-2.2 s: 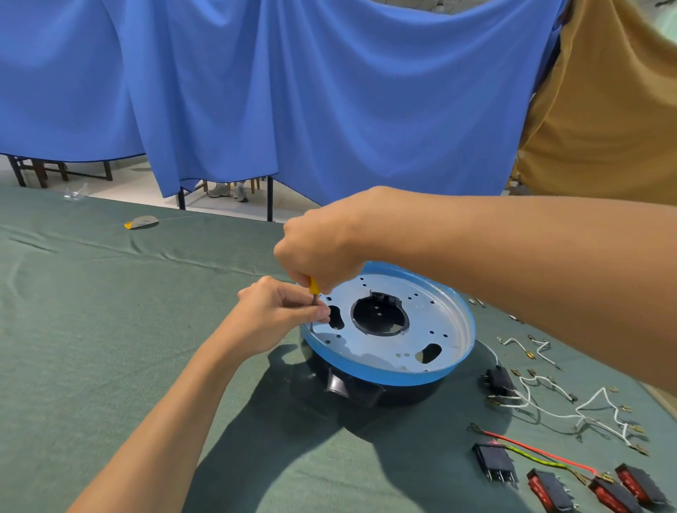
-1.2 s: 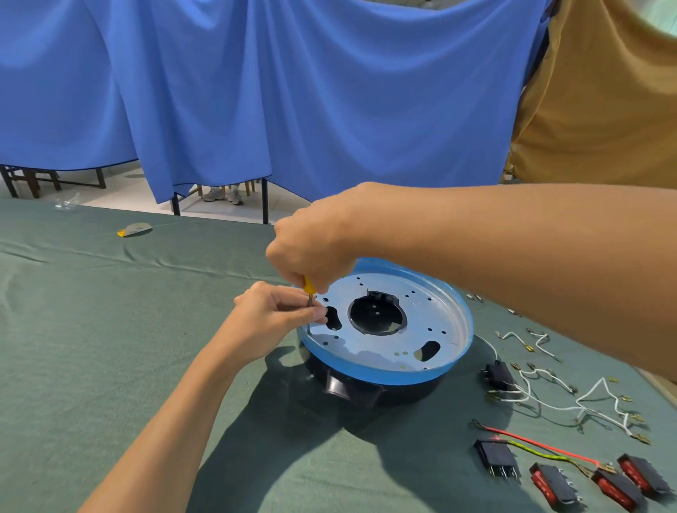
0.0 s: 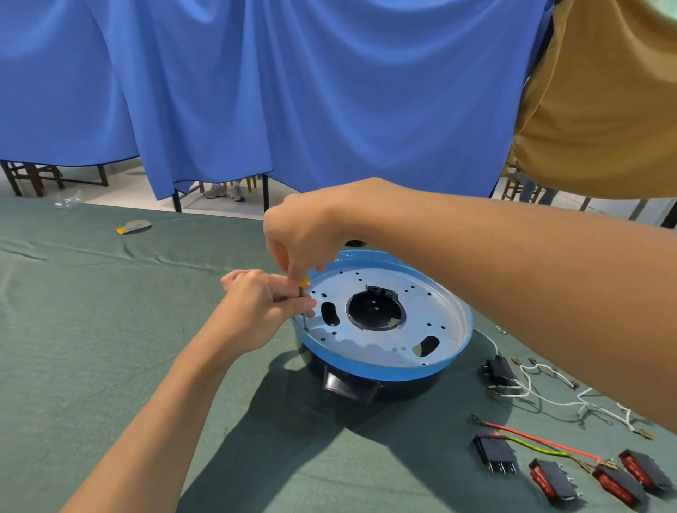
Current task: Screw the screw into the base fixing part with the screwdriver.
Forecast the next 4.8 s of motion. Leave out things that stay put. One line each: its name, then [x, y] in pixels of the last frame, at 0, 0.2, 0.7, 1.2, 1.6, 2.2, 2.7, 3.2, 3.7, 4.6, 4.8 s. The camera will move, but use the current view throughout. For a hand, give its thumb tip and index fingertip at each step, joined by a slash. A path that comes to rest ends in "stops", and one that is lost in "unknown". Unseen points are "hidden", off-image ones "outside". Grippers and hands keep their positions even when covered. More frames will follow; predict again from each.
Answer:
yellow-handled screwdriver: [304, 282] [306, 283] [395, 280] [484, 321] [502, 319] [500, 328] [603, 339] [609, 325] [612, 324] [562, 313] [546, 331]
round blue and black cooker base: [382, 323] [382, 323] [378, 320] [381, 320] [381, 308] [371, 276] [373, 241] [370, 288] [363, 301] [346, 305] [343, 305]
left hand: [313, 299]/[318, 308] [315, 302]/[326, 309] [323, 306]/[296, 327] [313, 320]/[305, 315] [309, 313]/[315, 303] [302, 262]/[317, 198] [326, 273]/[369, 206] [374, 296]/[397, 275] [383, 350]/[373, 293] [439, 312]/[419, 308] [395, 327]/[399, 307]
right hand: [291, 274]/[301, 270] [288, 269]/[315, 273] [382, 268]/[382, 271] [435, 293]/[429, 293] [431, 293]/[428, 296] [427, 300]/[428, 298] [496, 304]/[492, 303] [512, 312]/[502, 308] [513, 310]/[505, 307] [510, 305]/[506, 302] [499, 322]/[495, 319]

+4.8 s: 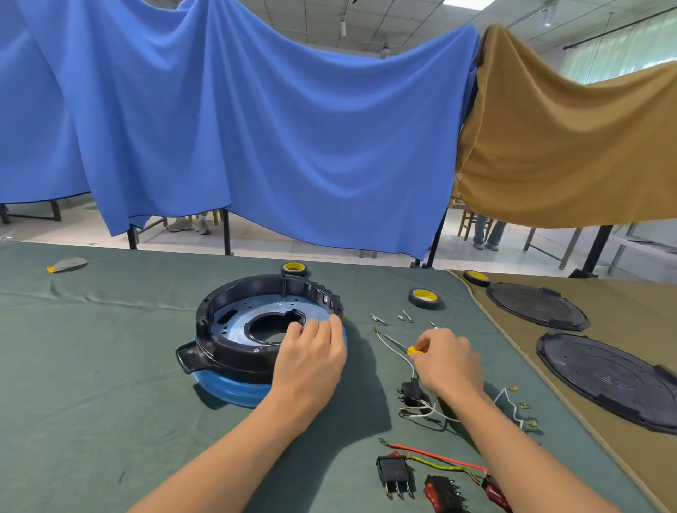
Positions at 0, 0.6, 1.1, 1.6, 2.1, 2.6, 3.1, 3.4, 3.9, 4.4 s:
yellow-handled screwdriver: [413, 351] [386, 339] [401, 359] stops
round blue and black cooker base: [269, 337] [253, 334] [253, 319] [251, 318] stops
small metal nut: hidden hidden hidden hidden hidden hidden [315, 303] [297, 313] [294, 316] hidden
left hand: [319, 356]/[322, 336] [322, 334]/[306, 328] [298, 327]/[292, 313] [295, 318]/[289, 317] [292, 319]/[286, 319] stops
right hand: [417, 346]/[415, 344] [406, 341]/[405, 345] [376, 316]/[368, 310] [385, 322]/[375, 325] [378, 316]/[381, 315] [378, 312]/[385, 316] [316, 301]/[317, 301] [300, 310]/[295, 309] [299, 311]/[293, 312] [322, 309]/[292, 317]

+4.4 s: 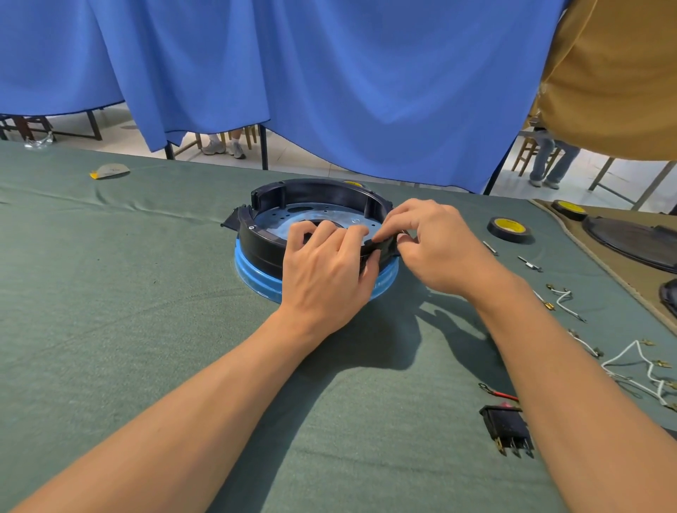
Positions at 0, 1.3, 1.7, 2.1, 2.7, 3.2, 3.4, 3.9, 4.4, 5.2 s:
round blue and black cooker base: [315, 239] [328, 237] [329, 237] [330, 238] [330, 227] [385, 147] [398, 145] [410, 183] [437, 233] [394, 265]
long silver screw: [491, 248] [491, 248] [491, 248] [488, 235] [483, 211] [477, 182] [470, 151] [419, 129] [356, 140] [309, 211]
left hand: [370, 244]/[356, 236] [396, 287]/[367, 221] [369, 272]/[365, 217] [372, 276]/[372, 225] [370, 268]/[364, 215] [413, 196]/[366, 113] [433, 141]/[374, 80] [366, 93]/[340, 106] [351, 127]/[365, 173] [309, 189]/[325, 230]
right hand: [406, 230]/[369, 237] [416, 237]/[412, 244] [414, 236]/[412, 241] [490, 238]/[481, 233] [470, 230]/[468, 233] [484, 189]/[484, 192] [485, 164]/[482, 164] [434, 140]/[423, 134] [378, 135]/[361, 135] [321, 195]/[311, 206]

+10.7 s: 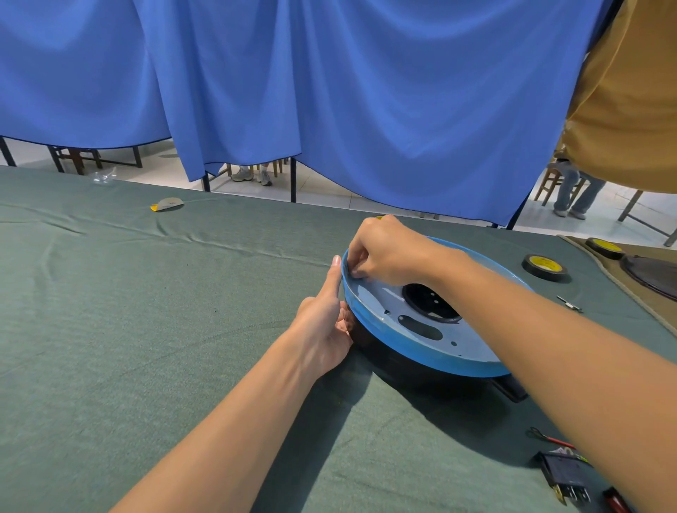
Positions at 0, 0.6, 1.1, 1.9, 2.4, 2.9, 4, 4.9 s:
yellow-handled screwdriver: hidden hidden hidden [552, 340] [563, 264] [458, 237] [408, 243] [386, 254]
round blue and black cooker base: [437, 313] [437, 314] [438, 313] [443, 313] [446, 320] [444, 328] stops
long silver screw: hidden hidden hidden [354, 279] [357, 287] [352, 302] [350, 307] [348, 309]
left hand: [344, 256]/[363, 292] [344, 256]/[362, 293] [345, 256]/[360, 292] [366, 280]/[362, 300] [359, 269]/[347, 301] [345, 298]/[340, 318] [341, 276]/[353, 271] [342, 273]/[350, 255]
right hand: [349, 268]/[343, 268] [354, 273]/[348, 274] [348, 269]/[351, 276] [549, 325]/[551, 327] [570, 263]/[568, 275] [460, 228]/[457, 236] [407, 219]/[422, 214] [386, 229]/[404, 194]

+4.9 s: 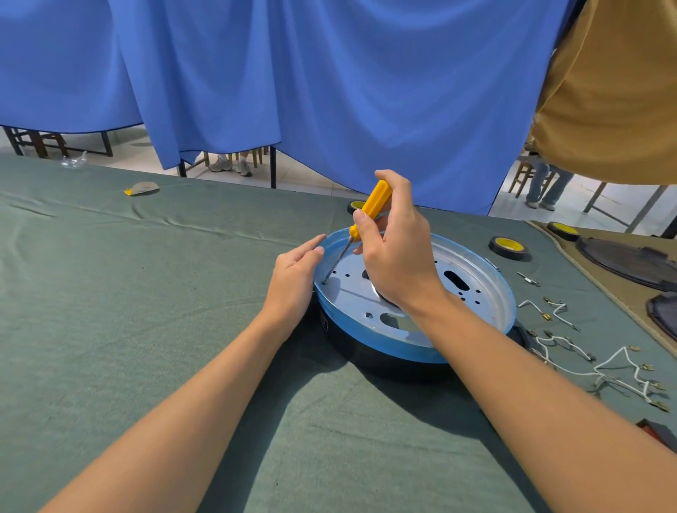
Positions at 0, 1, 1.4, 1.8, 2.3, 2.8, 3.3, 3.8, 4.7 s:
yellow-handled screwdriver: [358, 227] [340, 212] [338, 223] [328, 223] [336, 216] [325, 217] [334, 219] [335, 225] [341, 221]
left hand: [318, 249]/[326, 233] [339, 251]/[341, 242] [334, 251]/[341, 258] [339, 247]/[343, 257] [344, 230]/[345, 228] [351, 234]/[345, 243] [345, 236]/[348, 229] stops
right hand: [357, 204]/[373, 171] [314, 194]/[326, 171] [333, 187]/[327, 153] [319, 184]/[314, 164] [320, 178]/[334, 183] [316, 173]/[314, 177] [329, 185]/[322, 169] [328, 181]/[324, 163] [329, 181]/[332, 178]

